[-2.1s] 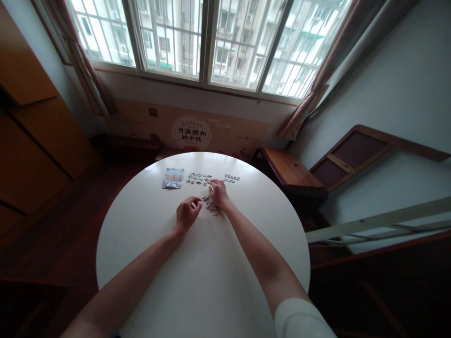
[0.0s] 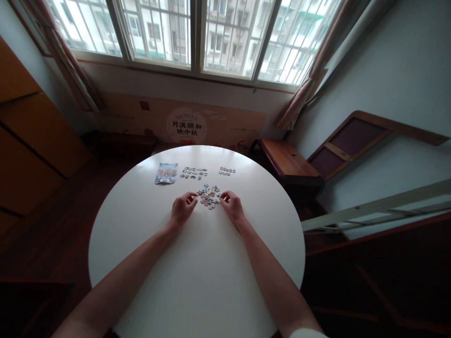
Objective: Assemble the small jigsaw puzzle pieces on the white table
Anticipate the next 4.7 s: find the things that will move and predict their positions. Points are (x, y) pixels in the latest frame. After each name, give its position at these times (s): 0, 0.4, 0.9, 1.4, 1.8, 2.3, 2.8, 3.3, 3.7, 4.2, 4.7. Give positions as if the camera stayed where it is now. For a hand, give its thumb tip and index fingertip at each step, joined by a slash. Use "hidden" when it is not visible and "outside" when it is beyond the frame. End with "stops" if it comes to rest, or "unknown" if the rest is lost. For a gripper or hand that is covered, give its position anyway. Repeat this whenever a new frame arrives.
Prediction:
small jigsaw puzzle piece: (219, 197) (207, 198) stops
right hand: (221, 198)/(220, 198) (210, 199)/(210, 198) stops

